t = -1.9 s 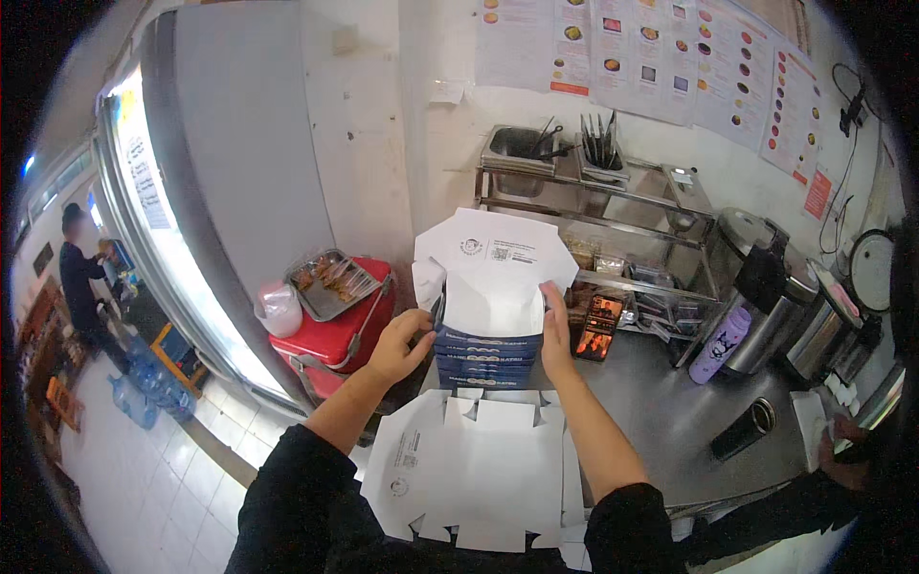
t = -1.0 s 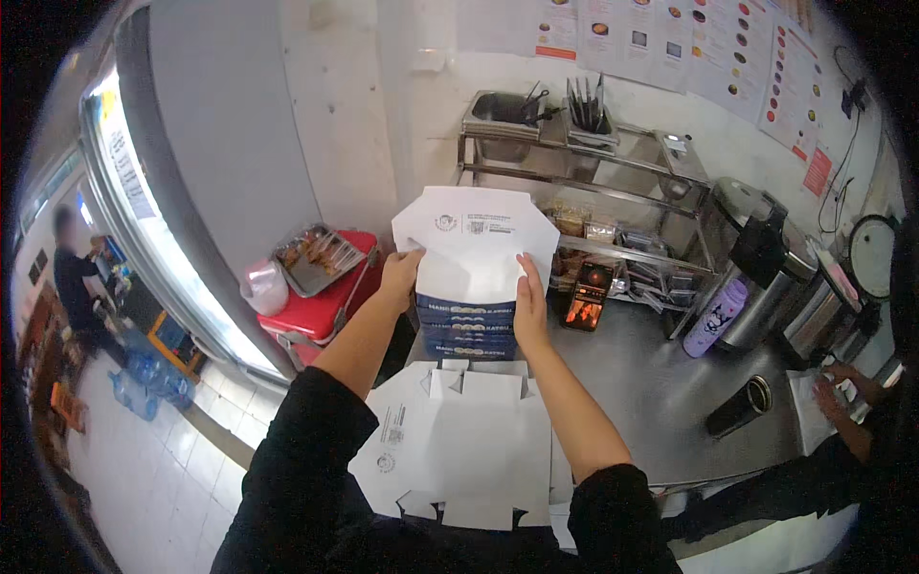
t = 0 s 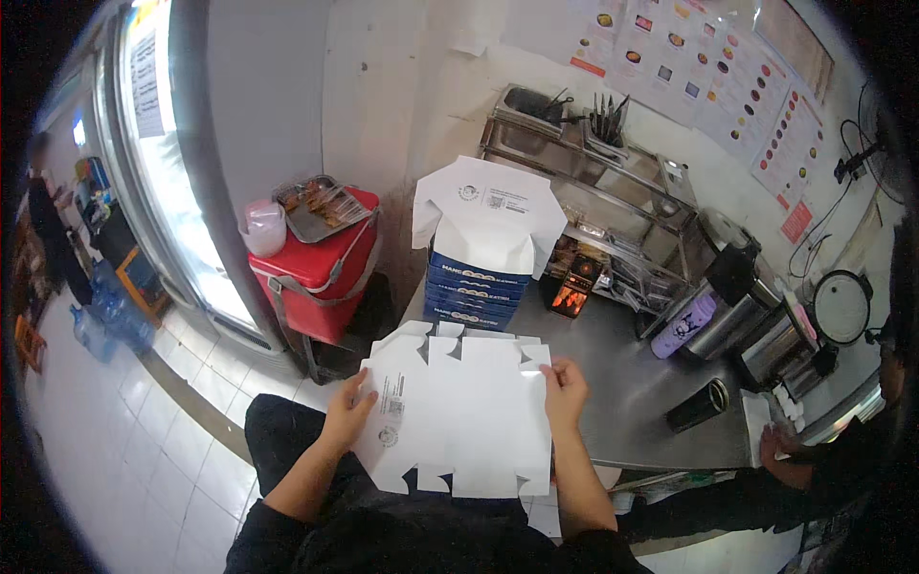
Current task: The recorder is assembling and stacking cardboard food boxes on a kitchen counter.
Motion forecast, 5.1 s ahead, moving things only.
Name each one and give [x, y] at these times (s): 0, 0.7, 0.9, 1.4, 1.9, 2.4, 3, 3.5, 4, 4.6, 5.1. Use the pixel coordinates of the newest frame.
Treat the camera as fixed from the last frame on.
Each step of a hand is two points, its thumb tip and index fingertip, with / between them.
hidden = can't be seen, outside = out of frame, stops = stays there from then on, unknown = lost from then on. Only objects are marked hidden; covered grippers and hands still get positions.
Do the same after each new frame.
blue and white cardboard food box: [459, 413] [456, 420] [456, 402] [442, 388] [458, 395] [374, 391] [341, 389] [322, 335] [376, 355] [370, 338] [299, 370]
left hand: [375, 397]/[359, 369] [381, 391]/[372, 370] [365, 379]/[365, 366] [355, 353]/[367, 339] [329, 349]/[344, 334] [323, 394]/[326, 360] [380, 427]/[380, 398] [342, 437]/[349, 412] [326, 433]/[319, 404] [322, 436]/[329, 430] [253, 438]/[264, 373]
right hand: [541, 369]/[548, 370] [542, 364]/[557, 342] [555, 367]/[572, 345] [551, 368]/[587, 317] [541, 366]/[557, 329] [476, 442]/[468, 440] [424, 447]/[423, 421] [388, 436]/[379, 407] [359, 391]/[363, 374] [410, 341]/[426, 293] [354, 457]/[356, 442]

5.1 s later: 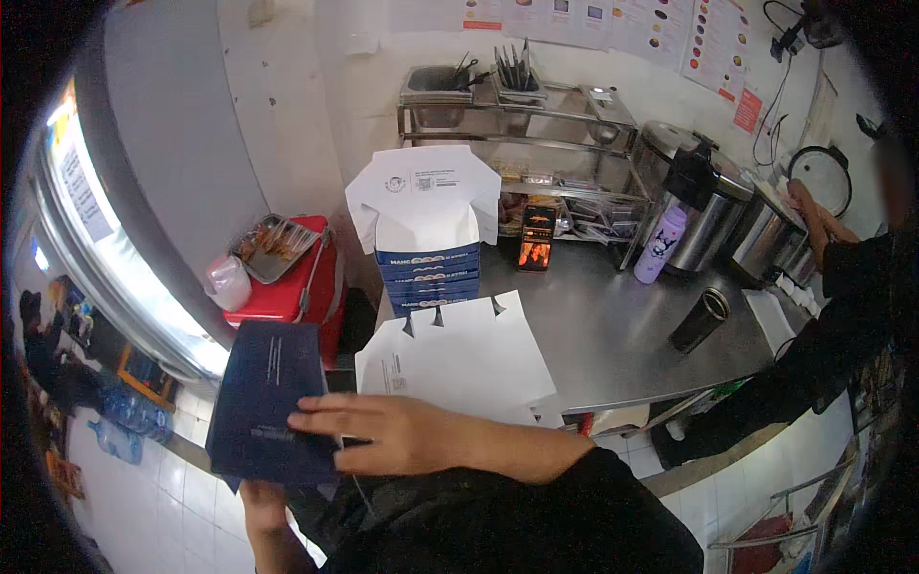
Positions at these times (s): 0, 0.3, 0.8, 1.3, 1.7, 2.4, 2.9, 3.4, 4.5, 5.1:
blue and white cardboard food box: [273, 402] [271, 385] [284, 439] [283, 444] [289, 444] [345, 412] [344, 404] [385, 239] [432, 199] [427, 203]
left hand: [261, 477]/[257, 415] [229, 447]/[239, 414] [270, 457]/[255, 427] [316, 464]/[294, 436] [329, 470]/[336, 459] [343, 452]/[336, 422] [353, 456]/[341, 411] [251, 362]/[229, 333] [370, 243]/[374, 220] [370, 211]/[374, 219]
right hand: [350, 469]/[347, 453] [347, 483]/[316, 461] [367, 477]/[337, 446] [381, 487]/[364, 464] [377, 468]/[366, 449] [383, 428]/[383, 415] [374, 440]/[364, 424] [473, 328]/[480, 314] [488, 223]/[471, 204] [474, 229]/[476, 205]

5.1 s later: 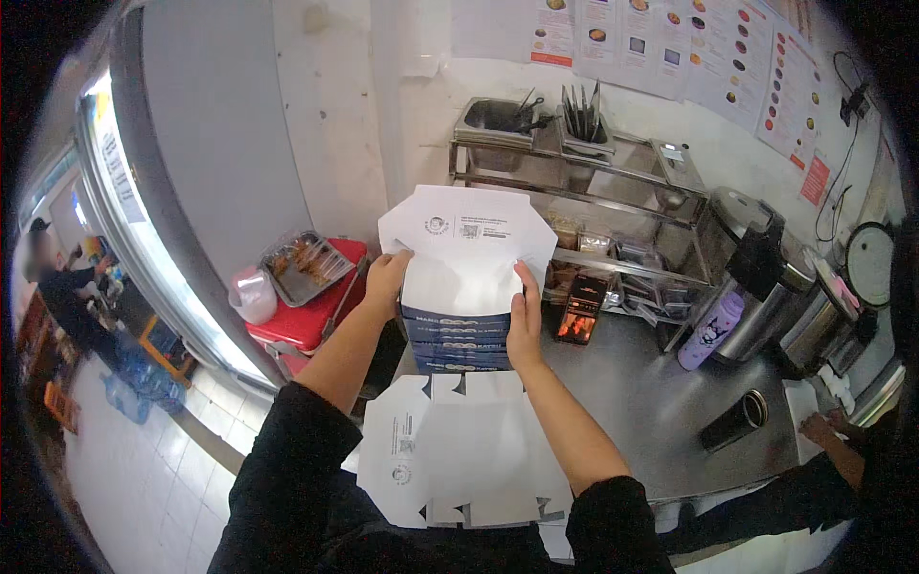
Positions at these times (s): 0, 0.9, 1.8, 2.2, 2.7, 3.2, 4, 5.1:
blue and white cardboard food box: [459, 449] [435, 467] [179, 539] [274, 548] [256, 481] [298, 500] [276, 502] [280, 528]
left hand: [408, 253]/[412, 260] [386, 415]/[365, 398] [311, 494]/[300, 465] [347, 507]/[349, 484] [328, 507]/[333, 488] [317, 498]/[317, 473] [304, 488]/[309, 486] [294, 492]/[271, 454]
right hand: [514, 295]/[521, 267] [525, 430]/[540, 396] [390, 520]/[361, 507] [400, 542]/[380, 535] [372, 488]/[339, 474] [344, 471]/[338, 445] [364, 465]/[362, 409] [375, 534]/[350, 504]

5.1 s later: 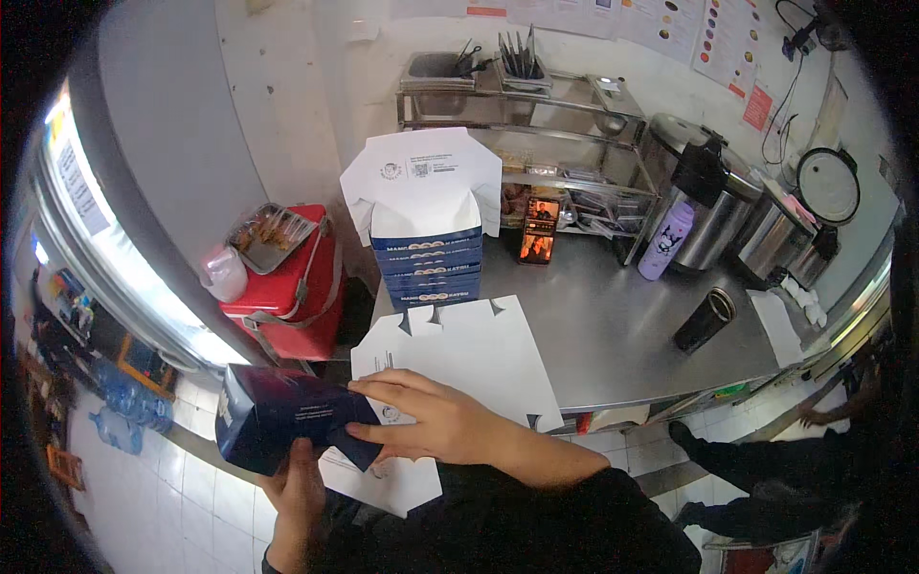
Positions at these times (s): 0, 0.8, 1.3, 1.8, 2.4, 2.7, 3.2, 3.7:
blue and white cardboard food box: [299, 423] [342, 397] [343, 408] [411, 213] [424, 181] [426, 190] stops
left hand: [299, 443]/[270, 410] [342, 451]/[345, 423] [358, 453]/[349, 405] [311, 313]/[293, 272] [371, 241]/[364, 225] [361, 240]/[363, 233] [370, 206]/[370, 200] [363, 198]/[370, 207]
right hand: [387, 463]/[357, 432] [385, 425]/[376, 405] [377, 437]/[371, 419] [504, 304]/[513, 287] [476, 211]/[477, 206] [485, 200]/[470, 184] [479, 202]/[468, 187] [484, 202]/[480, 186]

